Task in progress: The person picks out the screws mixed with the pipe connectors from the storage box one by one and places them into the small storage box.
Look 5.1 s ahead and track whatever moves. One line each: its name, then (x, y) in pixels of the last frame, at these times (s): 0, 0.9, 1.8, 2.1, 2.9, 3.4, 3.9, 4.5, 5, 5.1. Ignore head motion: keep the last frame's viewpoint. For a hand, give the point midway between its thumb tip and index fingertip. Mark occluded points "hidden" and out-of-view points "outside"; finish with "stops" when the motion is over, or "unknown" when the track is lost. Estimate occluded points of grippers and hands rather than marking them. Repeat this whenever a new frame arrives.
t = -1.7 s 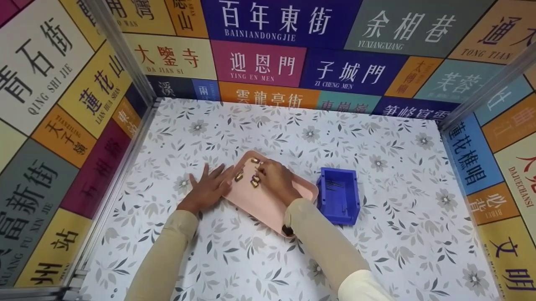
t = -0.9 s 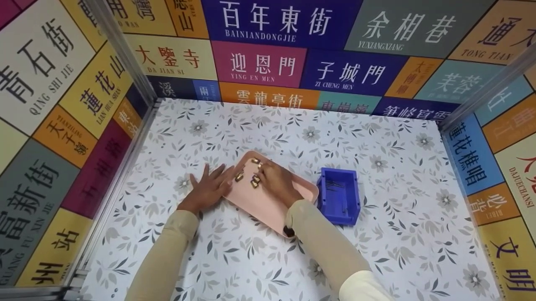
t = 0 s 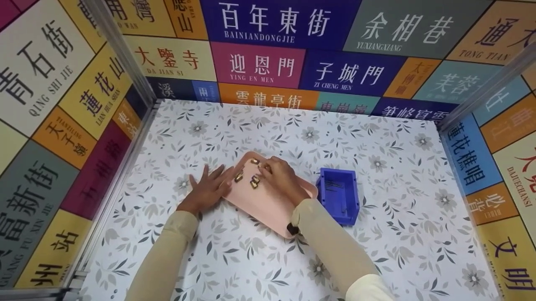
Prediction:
small dark screw: (260, 167) (272, 160) (316, 153) (329, 155) (342, 166) (341, 170) (341, 171) (331, 184) (331, 184) hidden
right hand: (267, 166) (278, 158) (323, 151) (335, 154) (348, 163) (349, 167) (349, 168) (348, 168) (339, 161) (335, 160)

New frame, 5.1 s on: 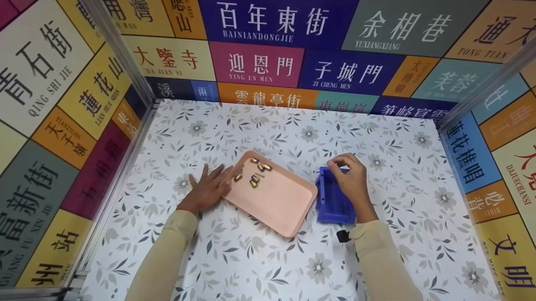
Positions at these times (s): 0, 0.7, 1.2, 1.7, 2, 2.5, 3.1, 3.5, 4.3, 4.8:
right hand: (334, 159) (301, 152) (283, 154) (273, 155) (270, 157) (264, 163) (261, 168) stops

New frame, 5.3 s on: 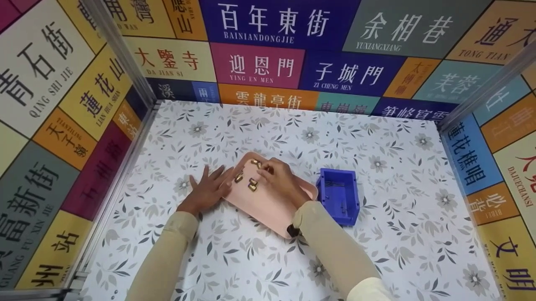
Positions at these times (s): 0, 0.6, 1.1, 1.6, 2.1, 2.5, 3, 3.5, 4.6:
small dark screw: (258, 171) (270, 159) (306, 148) (330, 156) (333, 166) (333, 167) (333, 168) (333, 169) hidden
right hand: (264, 168) (279, 155) (312, 146) (337, 154) (340, 163) (339, 165) (340, 165) (341, 166) (330, 164)

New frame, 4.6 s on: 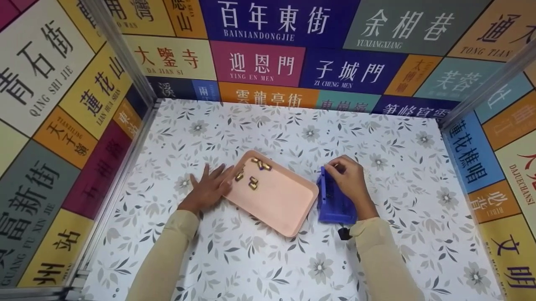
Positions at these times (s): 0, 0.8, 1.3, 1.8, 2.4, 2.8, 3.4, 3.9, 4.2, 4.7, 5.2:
small dark screw: hidden hidden hidden hidden hidden (243, 176) (244, 174) (247, 174) (249, 172) (256, 165) (272, 160)
right hand: (331, 162) (287, 155) (268, 157) (254, 163) (246, 169) (248, 171) (250, 171) (253, 171) (256, 170) (264, 162) (280, 157)

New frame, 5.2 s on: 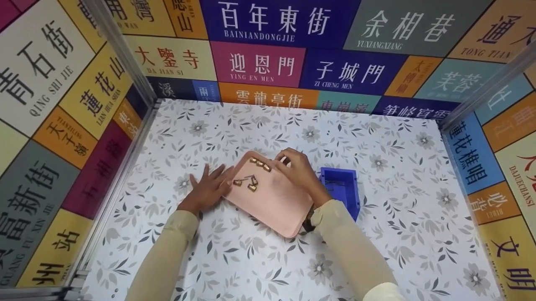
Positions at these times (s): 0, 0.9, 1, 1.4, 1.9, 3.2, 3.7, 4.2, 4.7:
small dark screw: (272, 161) (321, 155) (327, 156) (339, 166) (339, 171) (338, 174) hidden hidden hidden
right hand: (280, 158) (329, 154) (335, 156) (346, 163) (347, 168) (347, 169) (345, 168) (319, 165) (282, 159)

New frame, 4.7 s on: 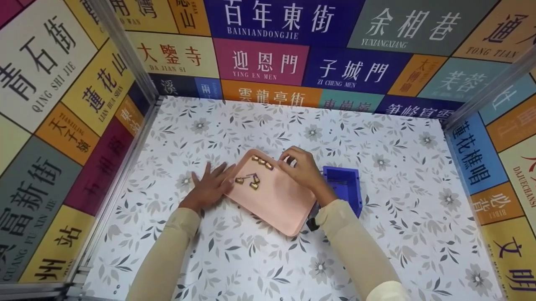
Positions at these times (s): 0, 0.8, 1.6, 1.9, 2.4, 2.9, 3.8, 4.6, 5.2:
small dark screw: (250, 175) (250, 175) (250, 175) (250, 175) (247, 178) (248, 176) (252, 170) (274, 156) (306, 151)
right hand: (284, 158) (261, 162) (255, 172) (255, 171) (253, 174) (255, 173) (262, 167) (285, 155) (318, 150)

